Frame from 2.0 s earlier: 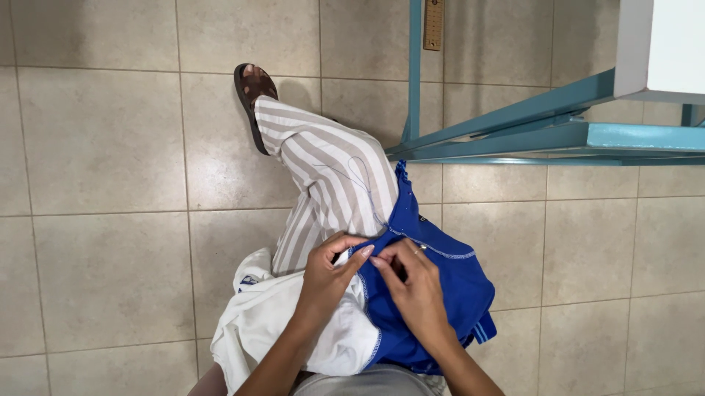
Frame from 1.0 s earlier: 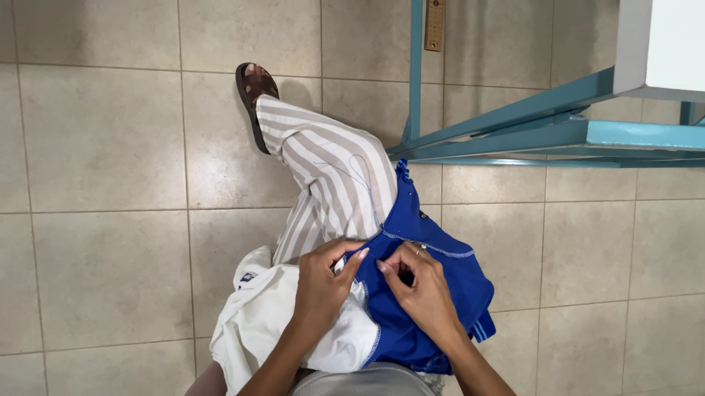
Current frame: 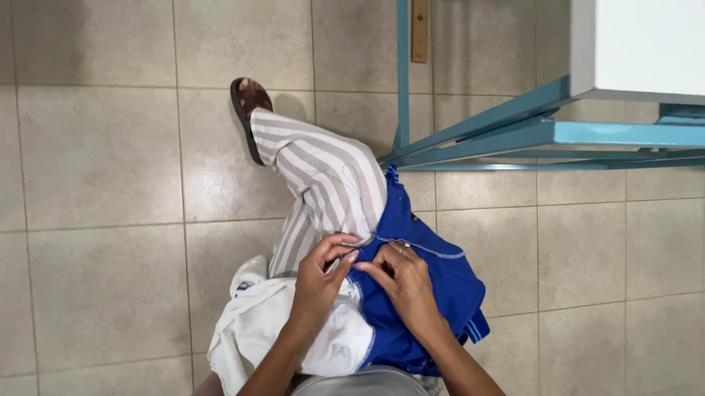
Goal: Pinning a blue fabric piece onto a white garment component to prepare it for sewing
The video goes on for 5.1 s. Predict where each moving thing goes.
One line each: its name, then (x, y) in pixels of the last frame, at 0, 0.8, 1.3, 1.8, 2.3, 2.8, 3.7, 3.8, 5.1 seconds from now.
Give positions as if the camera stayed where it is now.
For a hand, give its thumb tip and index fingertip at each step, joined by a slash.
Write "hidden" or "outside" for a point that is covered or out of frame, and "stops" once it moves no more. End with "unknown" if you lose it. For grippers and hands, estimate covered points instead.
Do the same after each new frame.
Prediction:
blue and white garment: (366, 308) (395, 281) (383, 288) (377, 303) (382, 308) (382, 312) (479, 342) stops
small metal scissors: hidden outside outside (411, 276) (395, 264) (394, 257) (618, 236) outside outside
left hand: (356, 253)/(358, 241) (369, 225)/(378, 212) (373, 214)/(380, 205) (381, 213)/(388, 207) (379, 213)/(389, 209) (376, 216)/(389, 214) (390, 106)/(378, 127) (586, 38)/(584, 51) (459, 106)/(464, 107)
right hand: (358, 267)/(377, 272) outside outside (421, 262)/(406, 277) (389, 268)/(377, 263) (388, 255)/(377, 260) (567, 254)/(607, 206) outside outside

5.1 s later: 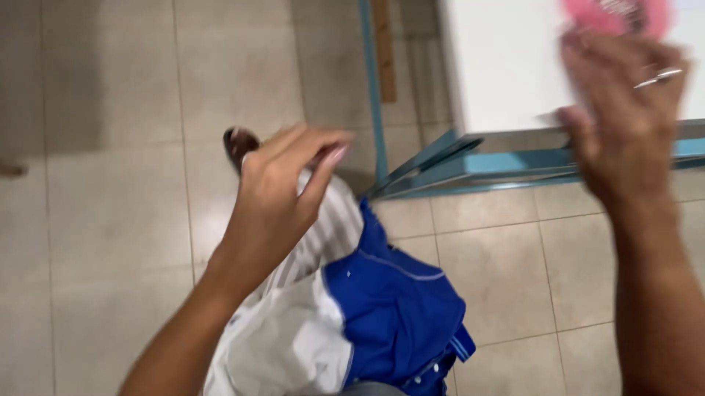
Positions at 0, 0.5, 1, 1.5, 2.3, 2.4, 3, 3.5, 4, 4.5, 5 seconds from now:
left hand: (343, 154)/(352, 154) (358, 270)/(343, 256) (371, 275)/(338, 288) (361, 271)/(364, 267) (361, 280)/(358, 269) (359, 279)/(358, 268) (358, 274)/(356, 268) (358, 276)/(357, 272) (359, 278)/(361, 273) (357, 273)/(359, 268) (355, 276)/(355, 266)
right hand: (564, 110)/(564, 52) (566, 121)/(564, 88) (564, 124)/(584, 126) (479, 239)/(480, 243) (365, 276)/(363, 272) (365, 277)/(362, 273) (365, 279)/(362, 274) (366, 283)/(365, 286) (365, 282)/(381, 290) (362, 285)/(387, 293) (362, 283)/(392, 293)

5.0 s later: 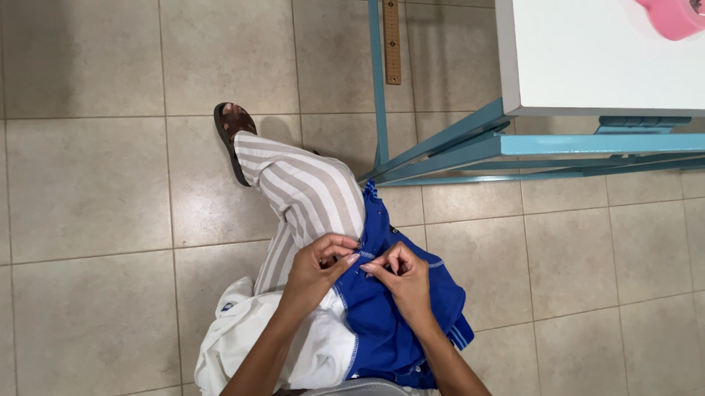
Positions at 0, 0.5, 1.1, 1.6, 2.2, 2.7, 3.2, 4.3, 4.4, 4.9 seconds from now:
blue and white garment: (349, 317) (347, 314) (365, 354) (362, 358) (364, 356) (362, 358) (360, 358) (343, 319) (344, 318) (353, 315)
left hand: (358, 256)/(358, 246) (353, 281)/(360, 248) (338, 340)/(358, 328) (381, 341)/(375, 325) (374, 331)/(351, 329) (369, 330)/(343, 335) (369, 324)/(363, 296) (322, 254)/(320, 244) (321, 253)/(320, 243) (320, 247)/(319, 241)
right hand: (364, 264)/(396, 275) (364, 281)/(360, 250) (427, 324)/(428, 303) (414, 317)/(412, 302) (406, 315)/(407, 302) (408, 315)/(408, 300) (405, 313)/(407, 300) (336, 273)/(323, 260) (338, 273)/(322, 262) (340, 278)/(330, 268)

